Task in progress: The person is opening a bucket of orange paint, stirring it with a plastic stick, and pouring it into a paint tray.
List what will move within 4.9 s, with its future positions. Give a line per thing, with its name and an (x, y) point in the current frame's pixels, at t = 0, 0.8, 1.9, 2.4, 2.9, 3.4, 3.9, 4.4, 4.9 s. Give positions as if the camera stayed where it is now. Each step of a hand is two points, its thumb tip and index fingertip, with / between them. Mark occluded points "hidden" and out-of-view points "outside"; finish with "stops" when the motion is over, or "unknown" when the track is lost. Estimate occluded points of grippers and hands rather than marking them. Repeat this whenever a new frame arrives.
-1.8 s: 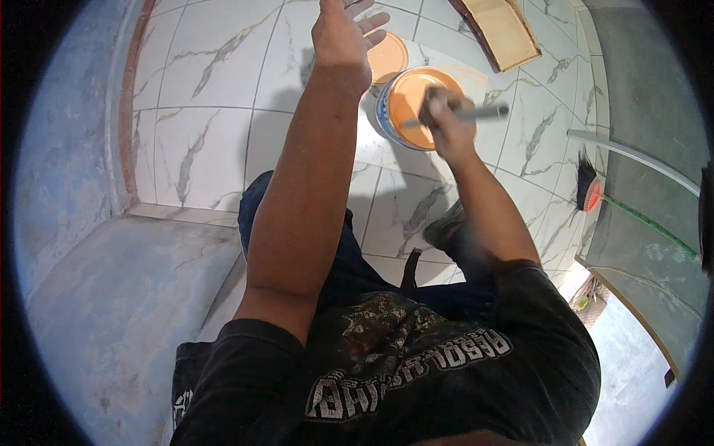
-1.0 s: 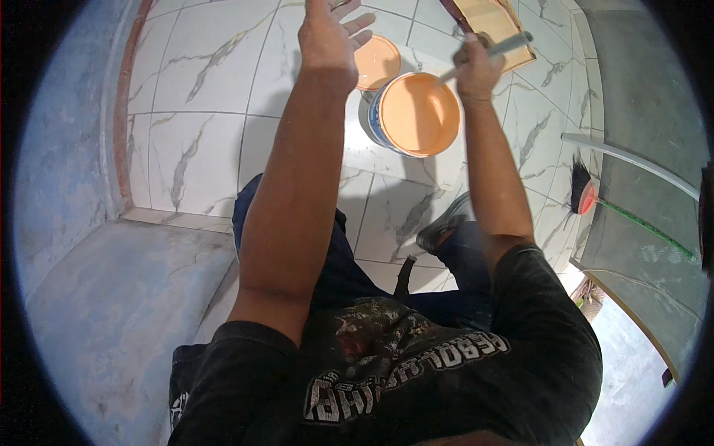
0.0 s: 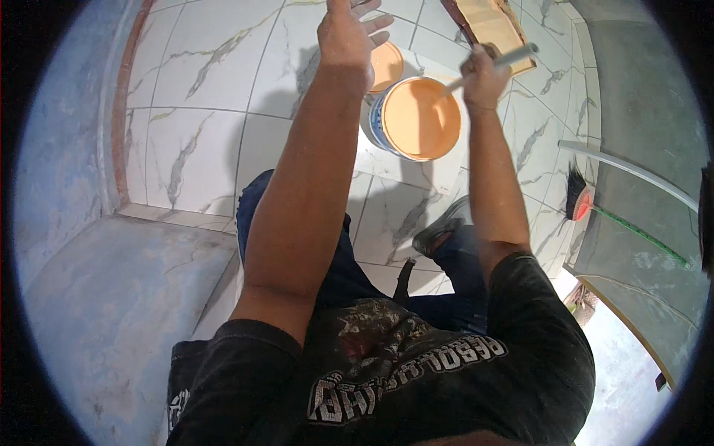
grey plastic stirring stick: (484, 69) (448, 150) (463, 148) (452, 147) (443, 133) (453, 128) (465, 135) (468, 135) (477, 128)
right hand: (476, 53)/(474, 64) (427, 134)/(432, 136) (446, 128)/(450, 136) (433, 130)/(439, 136) (426, 118)/(433, 127) (437, 111)/(441, 120) (455, 113)/(460, 120) (455, 112)/(462, 122) (462, 111)/(468, 122)

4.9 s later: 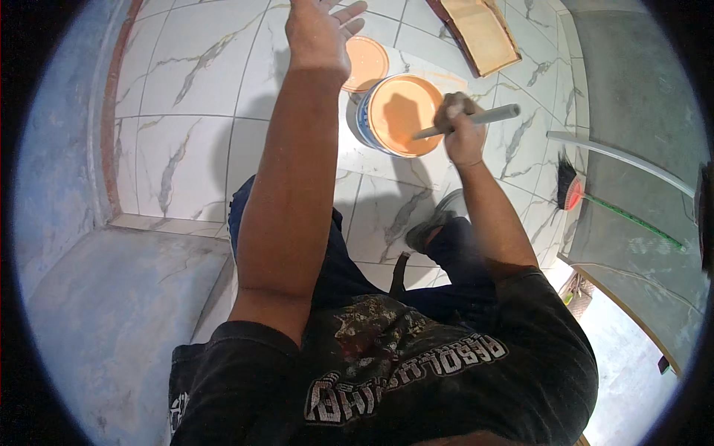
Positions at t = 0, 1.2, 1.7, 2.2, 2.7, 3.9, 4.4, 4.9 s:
grey plastic stirring stick: (463, 122) (542, 118) (524, 137) (513, 152) (503, 145) (501, 144) (499, 142) (506, 136)
right hand: (448, 105)/(454, 116) (643, 134)/(626, 144) (592, 141)/(582, 144) (578, 166)/(564, 165) (567, 162)/(555, 166) (566, 158)/(554, 163) (565, 157)/(553, 163) (573, 155)/(562, 160)

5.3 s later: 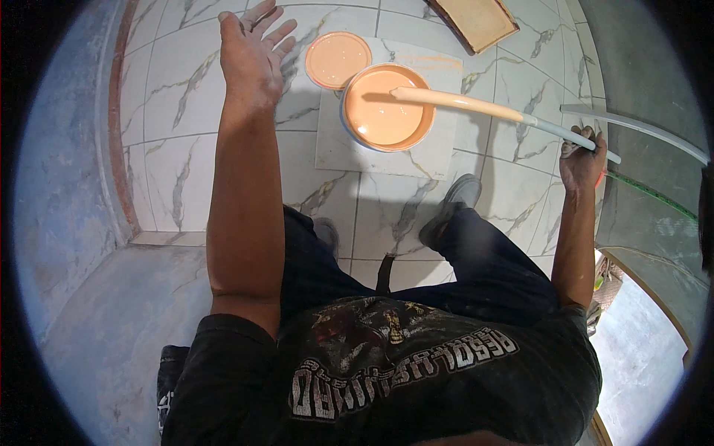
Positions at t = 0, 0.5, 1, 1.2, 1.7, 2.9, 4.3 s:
grey plastic stirring stick: (518, 116) (505, 106) (419, 120) (443, 107) (434, 114) (425, 76) (427, 110)
left hand: (227, 16)/(273, 4) (221, 17)/(272, 3) (191, 23)/outside (175, 29)/outside (170, 30)/outside (113, 73)/(163, 12) (108, 74)/(147, 9)
right hand: (597, 132)/(586, 135) (557, 103)/(545, 108) (412, 115)/(423, 111) (432, 108)/(442, 102) (418, 115)/(432, 108) (414, 75)/(427, 73) (411, 106)/(428, 102)

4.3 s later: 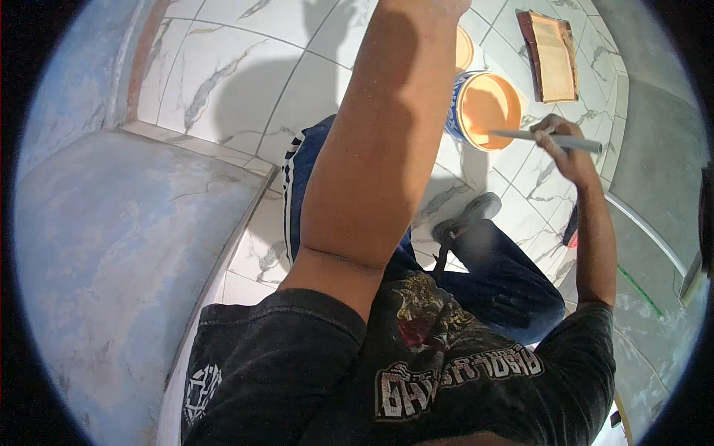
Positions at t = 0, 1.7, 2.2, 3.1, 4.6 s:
grey plastic stirring stick: (542, 137) (549, 103) (543, 102) (554, 105) (554, 109)
right hand: (537, 129)/(541, 131) (538, 102)/(542, 104) (535, 99)/(540, 104) (544, 99)/(550, 103) (543, 102)/(549, 109)

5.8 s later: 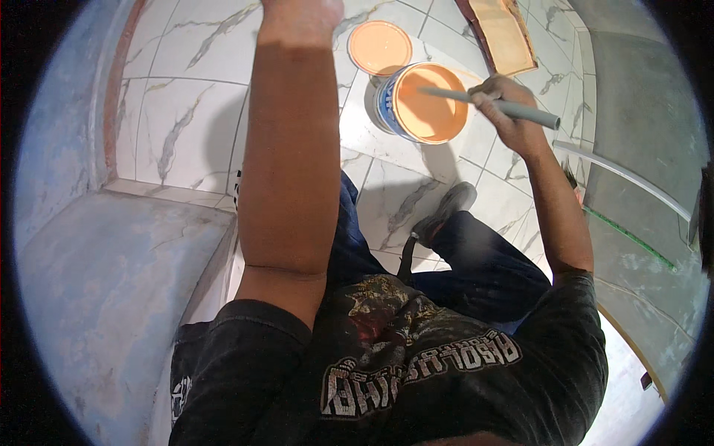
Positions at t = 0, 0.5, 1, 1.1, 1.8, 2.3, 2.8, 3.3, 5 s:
grey plastic stirring stick: (484, 103) (467, 99) (470, 108) (486, 106) (478, 64) (455, 72) (464, 78) (475, 89) hidden
right hand: (479, 102)/(488, 103) (457, 96)/(468, 94) (461, 102)/(476, 104) (473, 96)/(487, 103) (460, 68)/(473, 65) (469, 39)/(459, 47) (474, 54)/(464, 65) (468, 69)/(462, 83) unknown

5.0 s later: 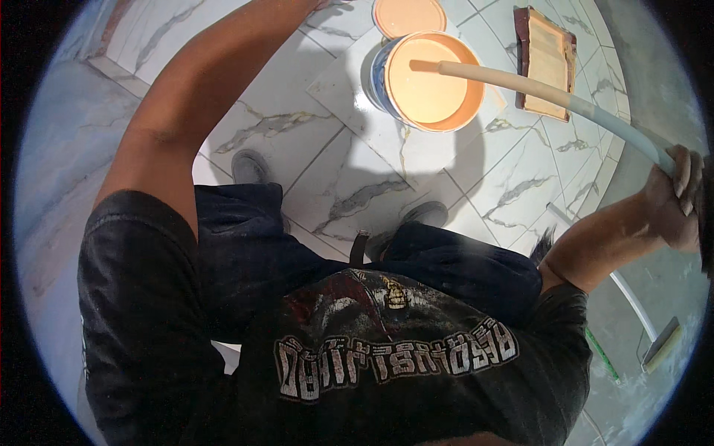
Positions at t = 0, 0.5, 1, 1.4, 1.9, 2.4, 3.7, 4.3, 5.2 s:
grey plastic stirring stick: hidden (562, 93) (519, 71) (533, 79) (543, 69) (514, 55) (521, 68) (533, 46) (478, 2)
left hand: outside outside outside outside outside outside outside outside/(379, 20) outside/(397, 17)

